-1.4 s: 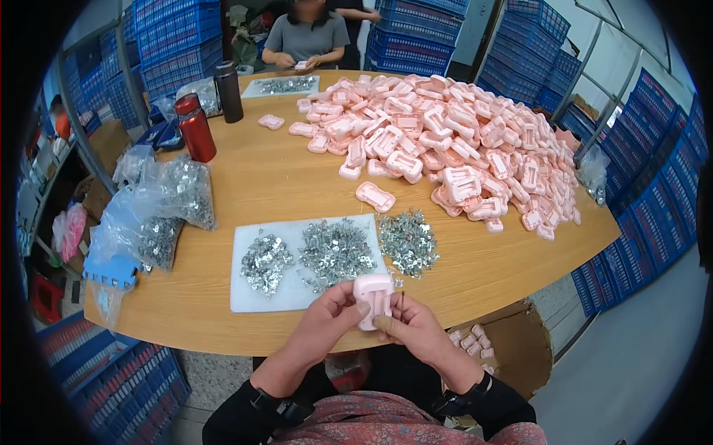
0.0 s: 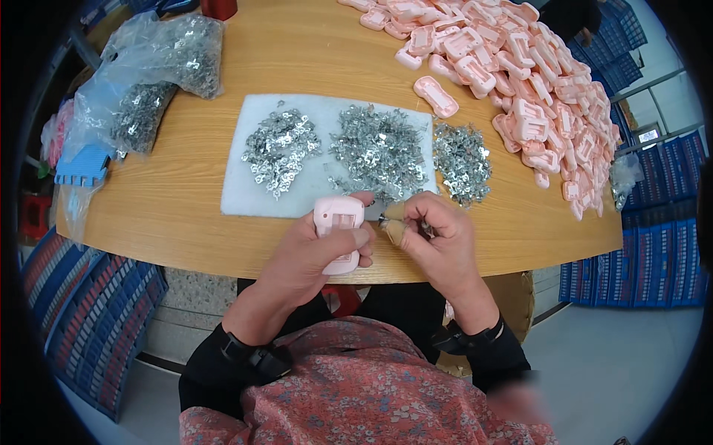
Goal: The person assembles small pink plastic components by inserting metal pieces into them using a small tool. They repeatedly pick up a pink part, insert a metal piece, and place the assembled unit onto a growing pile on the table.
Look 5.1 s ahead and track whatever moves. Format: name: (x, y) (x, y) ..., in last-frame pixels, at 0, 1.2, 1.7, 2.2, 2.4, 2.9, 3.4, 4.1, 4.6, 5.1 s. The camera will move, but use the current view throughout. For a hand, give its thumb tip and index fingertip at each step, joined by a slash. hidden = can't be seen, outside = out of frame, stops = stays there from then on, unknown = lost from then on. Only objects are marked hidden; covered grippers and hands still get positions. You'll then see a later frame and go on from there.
pink plastic battery housing: (339, 235) (354, 248) (356, 249) (360, 250) (363, 255) (367, 261) (373, 265) (339, 271) (301, 281) (271, 250)
small thin screwdriver: (424, 228) (407, 226) (383, 228) (403, 223) (403, 236) (409, 222) (424, 221) (412, 238) (327, 171) (339, 168)
small metal battery contact: (381, 220) (372, 223) (359, 225) (370, 229) (371, 232) (374, 241) hidden hidden hidden hidden
left hand: (362, 232)/(368, 200) (339, 202)/(380, 229) (345, 203)/(377, 223) (350, 205)/(388, 228) (353, 210)/(389, 218) (357, 215)/(388, 214) (364, 245)/(375, 212) (344, 244)/(370, 239) (283, 247)/(314, 237) (279, 242)/(289, 210)
right hand: (389, 228)/(400, 222) (387, 233)/(380, 220) (378, 234)/(381, 221) (390, 230)/(388, 208) (378, 236)/(376, 216) (384, 232)/(374, 221) (394, 234)/(385, 225) (381, 244)/(380, 231) (329, 179)/(323, 165) (325, 176)/(333, 167)

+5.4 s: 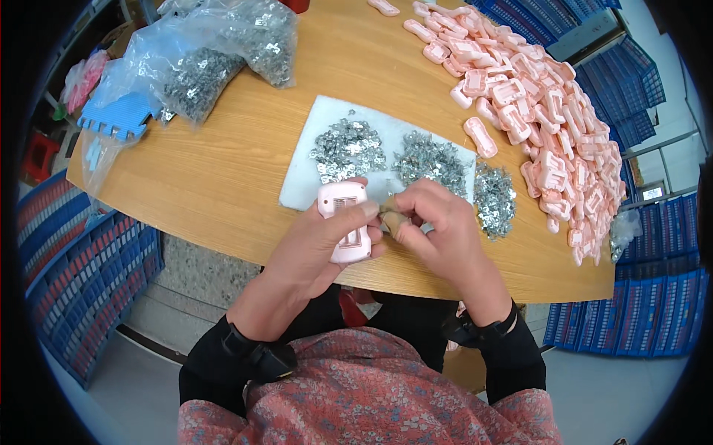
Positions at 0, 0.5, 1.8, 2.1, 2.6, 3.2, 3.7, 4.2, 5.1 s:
pink plastic battery housing: (345, 222) (357, 225) (373, 256) (376, 258) (384, 263) (343, 256) (341, 253) (361, 263) (390, 273)
small thin screwdriver: (414, 219) (431, 223) (415, 233) (421, 216) (418, 219) (405, 219) (430, 217) (441, 231) (464, 258)
small metal battery contact: (381, 211) (398, 227) (382, 235) (380, 235) hidden hidden hidden hidden hidden
left hand: (368, 207)/(366, 187) (384, 215)/(380, 189) (364, 209)/(397, 232) (367, 209)/(401, 219) (385, 251)/(383, 220) (364, 233)/(384, 237) (351, 213)/(385, 245) (372, 224)/(402, 257) (401, 242)/(425, 271)
right hand: (400, 220)/(398, 206) (412, 231)/(411, 224) (395, 233)/(386, 220) (399, 227)/(384, 224) (394, 231)/(388, 232) (380, 240)/(373, 223) (402, 239)/(396, 220) (417, 248)/(413, 238) (436, 262)/(434, 244)

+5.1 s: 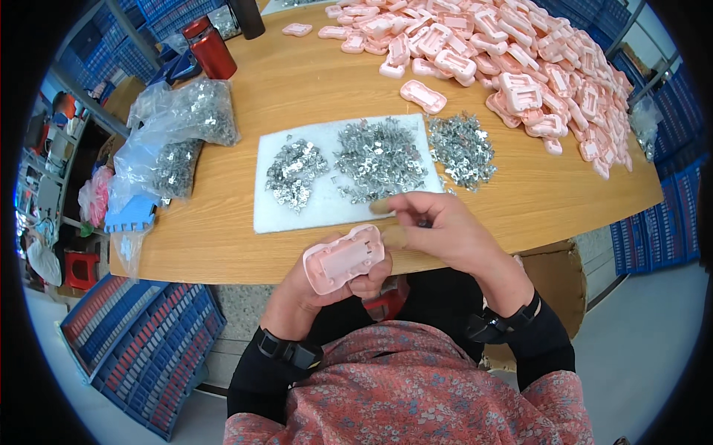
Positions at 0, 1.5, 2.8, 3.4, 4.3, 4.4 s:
pink plastic battery housing: (344, 258) (384, 236) (391, 249) (390, 248) (398, 252) (399, 253)
small thin screwdriver: (421, 221) (461, 220) (399, 227) (393, 247) (427, 208) (429, 209)
small metal battery contact: hidden (431, 221) (391, 229) hidden hidden hidden
left hand: (345, 228)/(380, 246) (402, 220)/(405, 201) (376, 205)/(412, 224) (372, 203)/(408, 223) (392, 237)/(401, 215) (393, 241)/(403, 215)
right hand: (389, 235)/(385, 218) (447, 224)/(444, 209) (411, 235)/(409, 221) (414, 245)/(399, 220) (404, 227)/(405, 220) (405, 229)/(406, 221)

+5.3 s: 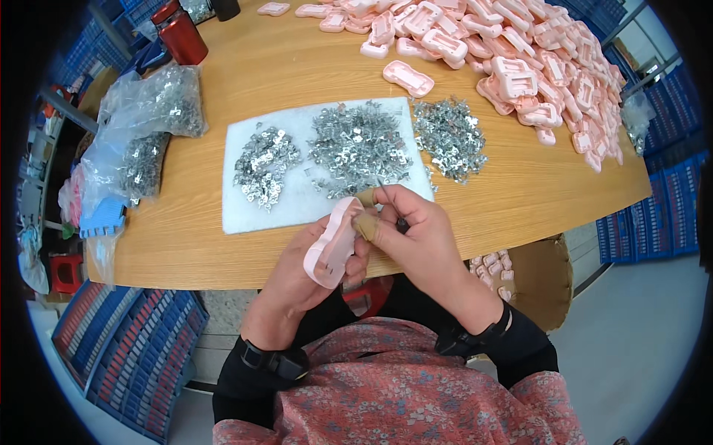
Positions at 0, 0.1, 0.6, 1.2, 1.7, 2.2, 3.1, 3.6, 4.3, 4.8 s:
pink plastic battery housing: (334, 241) (332, 235) (336, 234) (435, 280) hidden hidden hidden hidden hidden hidden
pink plastic battery housing: (408, 78) (408, 78) (408, 78) (408, 78) (408, 78) (411, 68) (385, 266) (331, 255) (271, 238) (284, 222)
small thin screwdriver: (399, 222) (388, 240) (345, 327) (505, 285) (540, 269) (528, 263) (452, 224) (380, 172) (335, 148) (352, 182)
small metal battery contact: hidden hidden hidden hidden hidden hidden hidden hidden (307, 168) (322, 214)
left hand: (335, 225)/(363, 211) (336, 216)/(359, 203) (335, 208)/(370, 195) (455, 277)/(470, 248) (383, 87)/(392, 70) (402, 83)/(411, 60) (389, 255)/(397, 231) (318, 236)/(341, 231) (279, 238)/(291, 202) (305, 219)/(298, 182)
right hand: (360, 225)/(358, 199) (353, 242)/(354, 203) (350, 290)/(339, 263) (460, 265)/(448, 247) (534, 272)/(531, 277) (576, 254)/(560, 252) (409, 247)/(398, 233) (354, 183)/(351, 170) (312, 170)/(317, 169) (329, 212)/(328, 208)

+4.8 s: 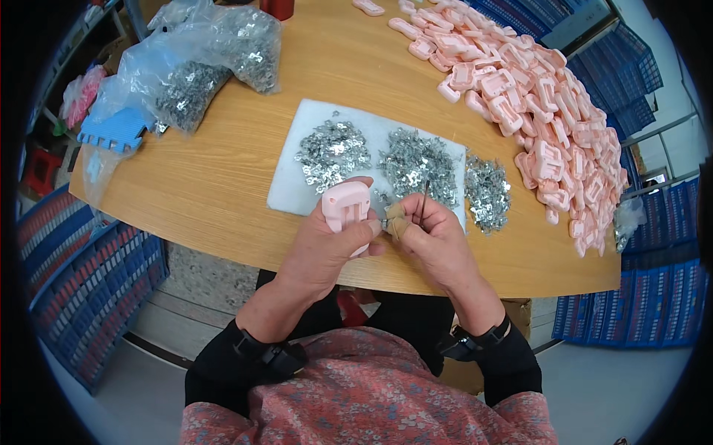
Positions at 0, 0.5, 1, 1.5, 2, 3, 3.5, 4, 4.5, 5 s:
pink plastic battery housing: (348, 218) (360, 243) (361, 243) (379, 238) (386, 249) (384, 248) (388, 249) (387, 251) (386, 255) (393, 269)
small thin screwdriver: (423, 206) (429, 233) (435, 225) (445, 239) (467, 232) (410, 244) (424, 244) (405, 237) (445, 229) (446, 236)
small metal battery contact: (384, 224) (396, 245) (395, 232) (410, 262) (428, 238) (399, 232) (397, 236) (392, 237) (397, 239) hidden
left hand: (375, 223)/(368, 185) (372, 233)/(388, 212) (335, 199)/(383, 202) (340, 188)/(381, 189) (387, 222)/(411, 217) (378, 219)/(399, 217) (383, 228)/(399, 215) (385, 225)/(400, 218) (382, 225)/(407, 218) (392, 252)/(404, 224)
right hand: (393, 224)/(391, 220) (403, 249)/(404, 243) (405, 236)/(407, 231) (412, 262)/(414, 257) (433, 243)/(437, 236) (414, 249)/(408, 227) (406, 244)/(411, 229) (410, 241)/(413, 227) (417, 234)/(409, 228) (412, 246)/(407, 246)

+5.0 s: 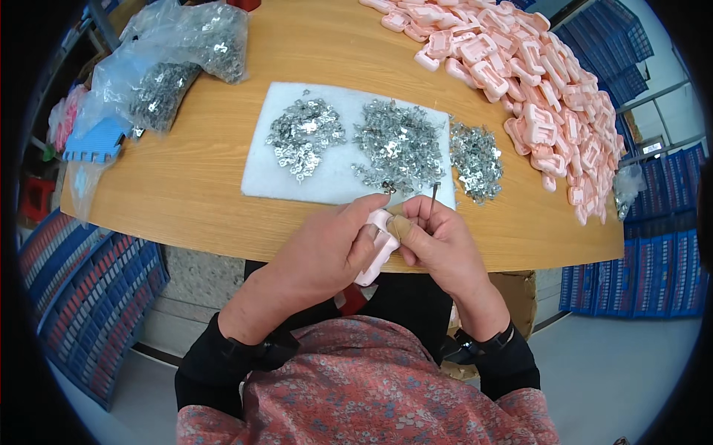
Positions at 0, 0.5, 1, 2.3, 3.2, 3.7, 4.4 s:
pink plastic battery housing: (377, 247) (338, 238) (338, 245) (368, 224) (289, 235) (314, 212) (335, 222)
small thin screwdriver: (431, 207) (417, 215) (417, 203) (497, 211) (356, 154) (376, 170) (366, 207)
small metal battery contact: hidden hidden hidden hidden (328, 159) (348, 194) (341, 201)
left hand: (373, 228)/(384, 197) (342, 207)/(379, 210) (341, 216)/(380, 221) (387, 224)/(389, 198) (307, 228)/(318, 198) (310, 177)/(342, 172) (304, 174)/(360, 180)
right hand: (395, 220)/(390, 221) (379, 228)/(376, 201) (394, 218)/(395, 207) (473, 216)/(476, 201) (341, 164)/(343, 156) (363, 197)/(362, 189) (373, 219)/(359, 194)

